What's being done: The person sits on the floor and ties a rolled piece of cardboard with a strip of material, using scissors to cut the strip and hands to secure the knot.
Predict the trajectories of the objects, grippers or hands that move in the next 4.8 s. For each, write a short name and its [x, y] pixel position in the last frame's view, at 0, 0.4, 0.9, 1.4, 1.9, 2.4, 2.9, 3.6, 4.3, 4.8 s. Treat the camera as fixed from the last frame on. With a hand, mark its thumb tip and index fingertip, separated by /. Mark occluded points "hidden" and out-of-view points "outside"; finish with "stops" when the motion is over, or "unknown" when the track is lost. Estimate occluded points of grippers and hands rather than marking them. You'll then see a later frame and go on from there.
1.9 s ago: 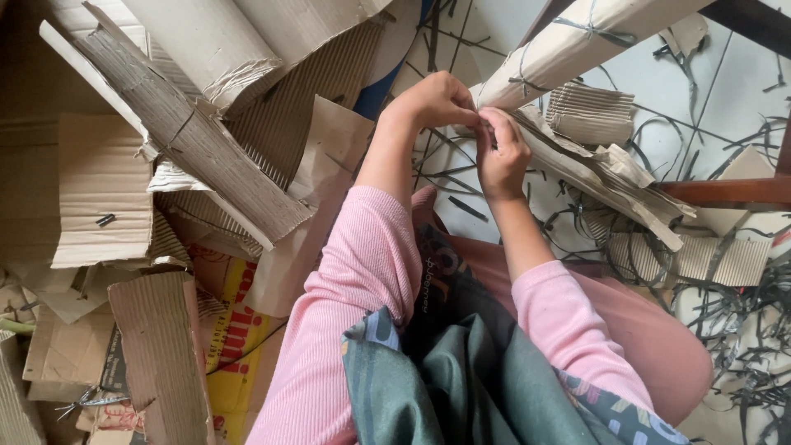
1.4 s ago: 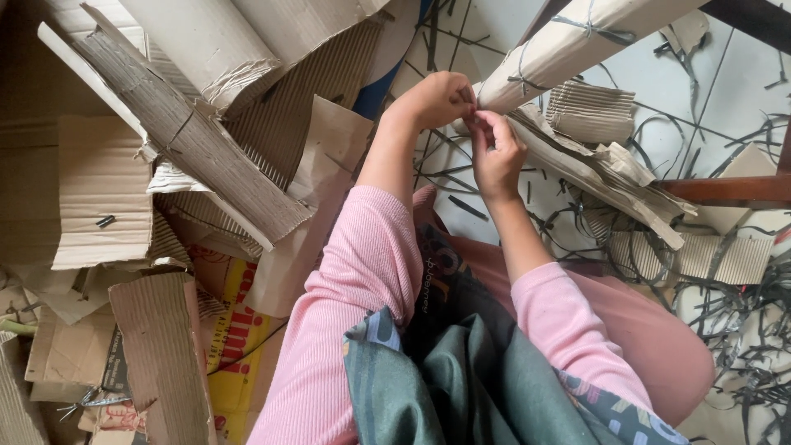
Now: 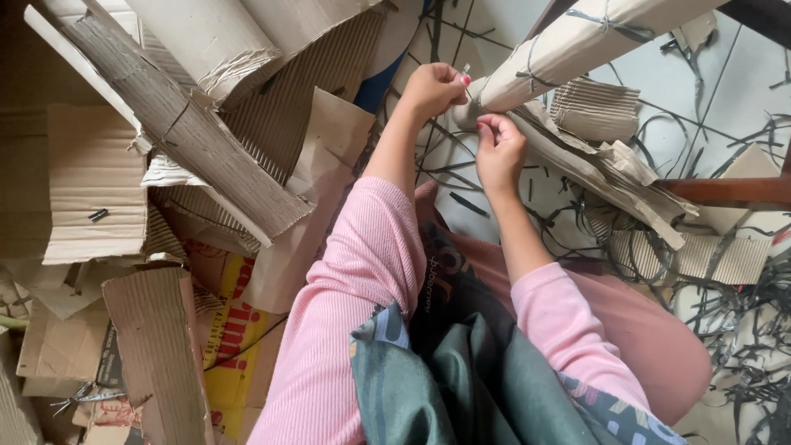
black-handled scissors: hidden hidden [519, 223] [519, 223] [509, 213] [516, 204] [516, 209] [491, 150] [526, 204] [516, 195]
gray tying strip: [471, 101] [481, 116] [483, 123] [469, 118] [477, 125] [467, 123] [463, 101] [463, 100] [429, 109] [503, 153]
left hand: [469, 78]/[462, 89] [475, 66]/[478, 74] [485, 119]/[471, 111] [472, 121]/[461, 123] [476, 123]/[467, 129] [467, 122]/[463, 122] [457, 109]/[457, 99] [459, 107]/[452, 104] [424, 81]/[428, 66] [435, 161]/[431, 148]
right hand: [483, 125]/[478, 120] [492, 138]/[486, 135] [463, 138]/[464, 137] [527, 207]/[532, 202] [516, 222]/[527, 219] [514, 224]/[531, 220] [526, 246]/[515, 236] [511, 178]/[485, 188] [518, 227]/[542, 233] [511, 236]/[528, 226]

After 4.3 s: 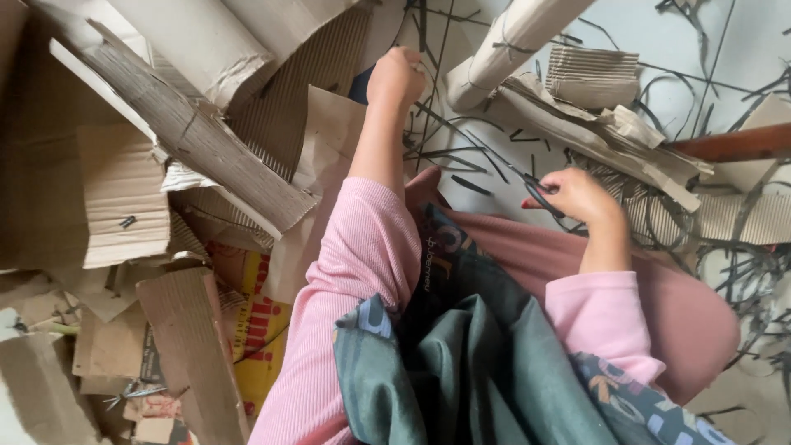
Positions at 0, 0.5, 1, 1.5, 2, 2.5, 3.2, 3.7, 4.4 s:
long curled cardboard piece: [593, 138] [593, 138] [593, 138] [593, 138] [593, 138] [593, 138] [549, 85] [588, 113] [559, 102]
gray tying strip: [423, 99] [495, 132] [595, 178] [697, 186] [719, 156] [651, 161] [756, 264] [620, 138] [556, 125]
small corrugated cardboard scrap: [592, 77] [592, 77] [592, 77] [592, 77] [592, 77] [592, 77] [592, 77] [592, 77] [631, 69]
left hand: [414, 73]/[417, 59] [434, 149]/[430, 138] [571, 201]/[559, 189] [588, 191]/[580, 183] [516, 200]/[504, 182] [565, 187]/[607, 152] [618, 144]/[658, 76] [619, 172]/[625, 161] [607, 136]/[598, 164]
right hand: [520, 204]/[544, 208] [517, 216]/[535, 205] [585, 188]/[583, 174] [764, 170]/[746, 171] [717, 162]/[708, 154] [648, 178]/[654, 168] outside [652, 142]/[650, 135] [577, 109]/[592, 92]

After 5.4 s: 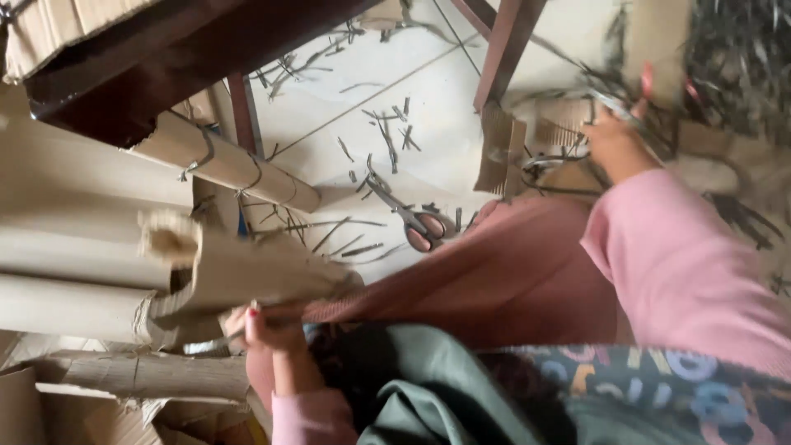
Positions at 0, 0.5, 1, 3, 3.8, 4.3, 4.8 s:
long curled cardboard piece: [247, 274] [262, 317] [260, 300] [152, 216] [175, 188] [126, 167] [145, 155]
dark wooden chair: [235, 43] [235, 43] [235, 43] outside outside outside outside
gray tying strip: [235, 336] [243, 277] hidden [219, 282] [218, 244] [182, 227] [194, 215]
small corrugated cardboard scrap: [562, 124] [569, 71] hidden hidden hidden hidden hidden
long corrugated cardboard strip: [686, 148] [686, 154] [721, 136] hidden hidden hidden hidden
left hand: [258, 312]/[254, 311] [233, 303]/[251, 287] [261, 259]/[276, 250] [198, 252]/[184, 225] [208, 214]/[210, 198] [172, 193]/[156, 174] [190, 186]/[193, 171]
right hand: [596, 144]/[582, 134] [488, 198]/[448, 171] [619, 136]/[604, 112] outside outside outside [421, 55]/outside

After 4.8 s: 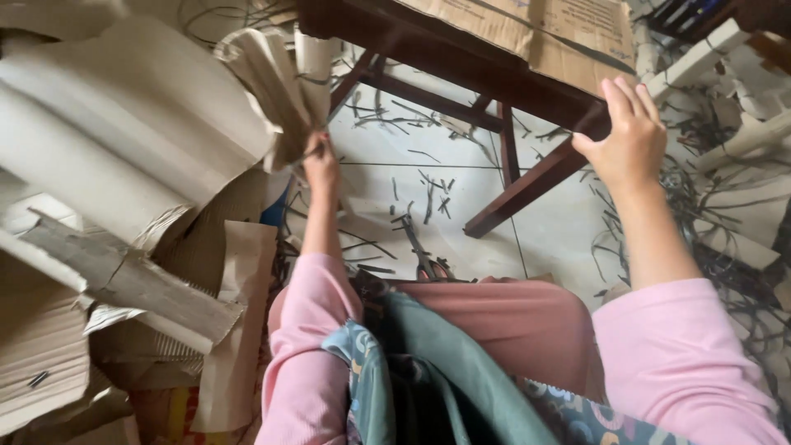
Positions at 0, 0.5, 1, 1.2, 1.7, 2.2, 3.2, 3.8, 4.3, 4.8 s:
black-handled scissors: [421, 255] [421, 255] [421, 255] [421, 255] [421, 255] [421, 255] [421, 255] [394, 250] [437, 270] [456, 255]
long curled cardboard piece: [278, 99] [270, 114] [281, 92] [283, 90] [313, 129] [277, 129] [428, 132] [404, 151] [360, 145] [421, 146]
dark wooden chair: [494, 62] [486, 90] [498, 88] [482, 75] [495, 91] [473, 92] [405, 91] [424, 91] [438, 91] [438, 91]
gray tying strip: [303, 158] [297, 170] [293, 136] [292, 126] [283, 111] [245, 190] [311, 164] [297, 169] [280, 164] [315, 162]
left hand: [324, 135]/[325, 129] [316, 136]/[305, 119] [315, 113]/[314, 100] [316, 100]/[315, 91] [291, 84]/[291, 71] [247, 156]/[273, 142] [348, 156]/[379, 178] [329, 147]/[352, 170] [301, 142]/[330, 166] [346, 150]/[363, 174]
right hand: [576, 136]/[605, 83] [573, 153]/[596, 121] [551, 152]/[594, 124] [527, 137]/[565, 102] [496, 108]/[517, 70] [465, 100]/[478, 66] [418, 189]/[421, 127] [394, 242]/[395, 231] [406, 278]/[381, 276] [408, 251]/[404, 228]

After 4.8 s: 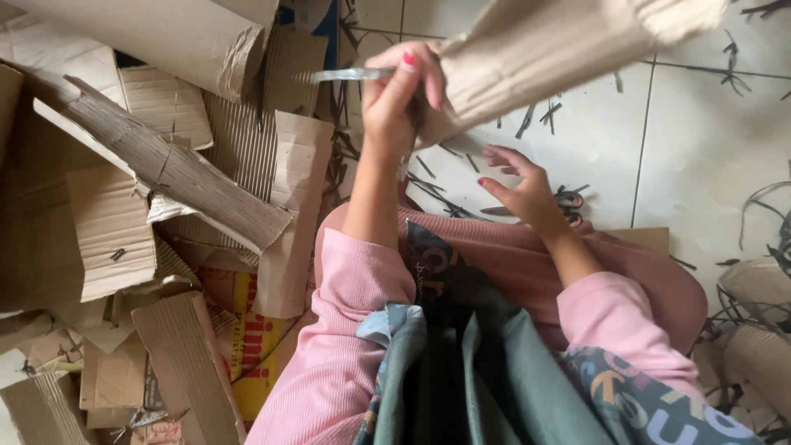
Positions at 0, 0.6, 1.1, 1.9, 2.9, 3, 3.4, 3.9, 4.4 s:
long curled cardboard piece: [544, 62] [543, 112] [510, 77] [502, 54] [507, 51] [508, 52] [507, 49] [499, 63] [496, 64]
gray tying strip: [365, 74] [465, 80] [406, 66] [425, 58] [425, 67] [431, 70] [536, 84] [696, 102] [652, 44]
left hand: [414, 58]/[436, 100] [495, 79]/[476, 125] [451, 53]/[470, 82] [468, 66]/[478, 48] [462, 55]/[485, 28] [472, 57]/[487, 26] [543, 108]/[492, 12] [523, 84]/[489, 31] [522, 82]/[490, 33]
right hand: [482, 186]/[484, 154] [481, 183]/[501, 133] [493, 131]/[530, 110] [464, 125]/[518, 84] [467, 130]/[493, 116] [460, 125]/[481, 115] [562, 125]/[562, 121] [691, 122]/[705, 110] [657, 39]/[647, 39]

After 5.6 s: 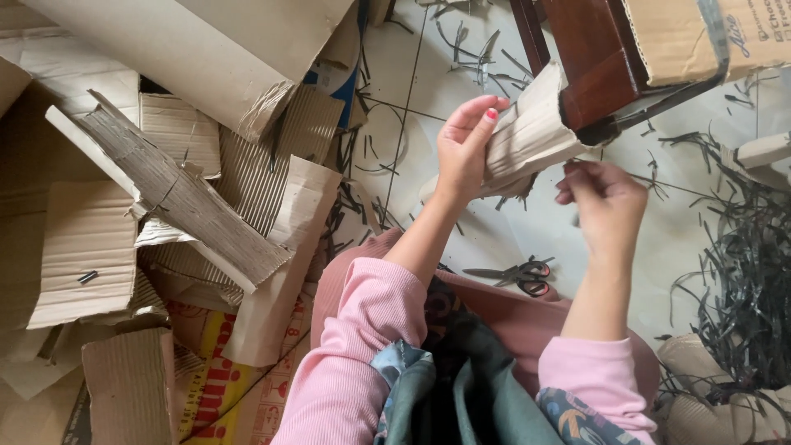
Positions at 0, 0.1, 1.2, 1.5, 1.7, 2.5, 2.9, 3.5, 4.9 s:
long curled cardboard piece: [517, 142] [518, 142] [531, 128] stops
gray tying strip: [571, 167] [552, 173] [531, 161] [530, 161] [522, 155] [523, 150] [523, 152] [511, 151] [522, 164]
left hand: [489, 111]/[492, 94] [486, 112]/[490, 98] [534, 161]/[543, 158] [532, 168]/[537, 160] [530, 162]/[533, 163] [525, 165]/[516, 128] [524, 156]/[524, 158] [501, 129]/[498, 135] [525, 142]/[523, 141]
right hand: [571, 170]/[564, 171] [556, 180]/[547, 185] [526, 171]/[535, 176] [519, 163]/[540, 162] [523, 160]/[537, 155] [541, 158]/[534, 162] [531, 163]/[529, 165] [518, 169]/[511, 179] [526, 181]/[522, 188]

